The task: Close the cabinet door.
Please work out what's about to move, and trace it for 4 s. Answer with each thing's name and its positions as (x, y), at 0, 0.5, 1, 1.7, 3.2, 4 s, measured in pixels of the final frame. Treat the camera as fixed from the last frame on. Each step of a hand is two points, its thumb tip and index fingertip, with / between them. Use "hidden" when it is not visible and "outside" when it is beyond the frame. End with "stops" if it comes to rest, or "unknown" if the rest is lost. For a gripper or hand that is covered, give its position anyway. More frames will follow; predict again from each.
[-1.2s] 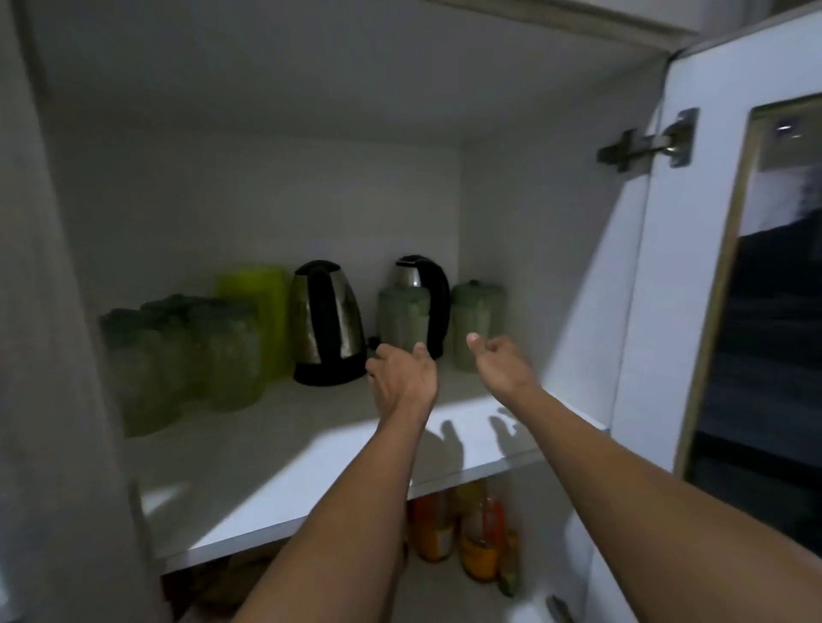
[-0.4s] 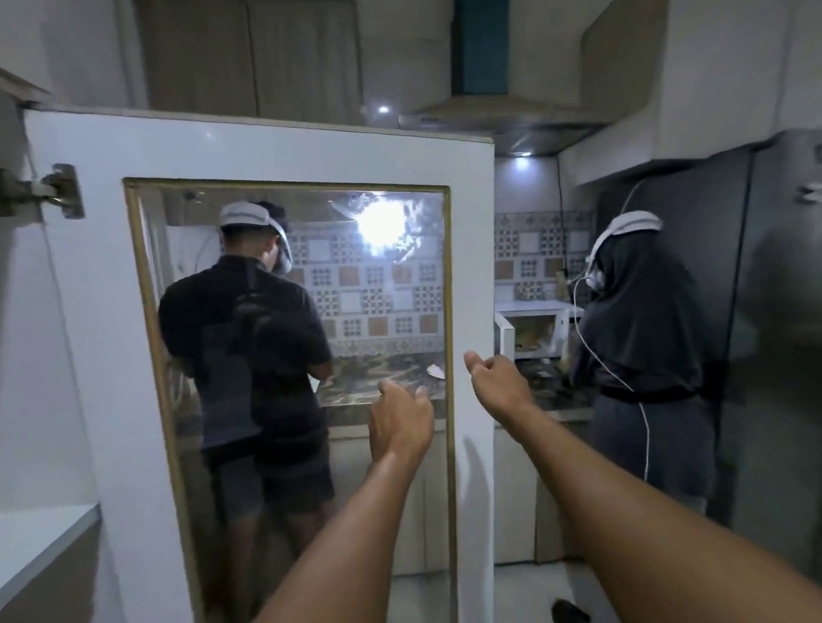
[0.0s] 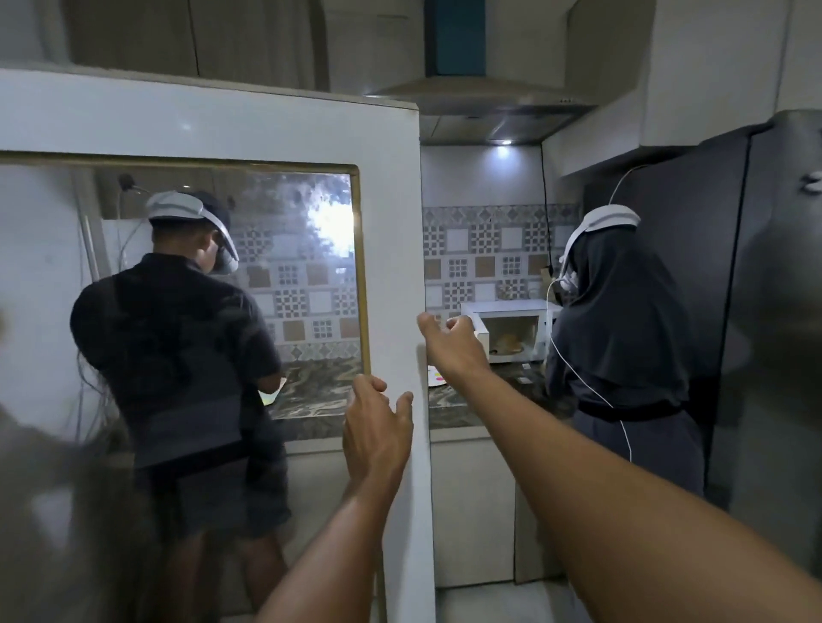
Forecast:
wood-framed glass cabinet door: (212, 379) (204, 388) (154, 533) outside outside outside
left hand: (406, 392)/(382, 387) (442, 406)/(403, 391) (477, 540)/(404, 531) unknown
right hand: (424, 313)/(447, 320) (414, 309)/(409, 333) (454, 378)/(451, 428) unknown

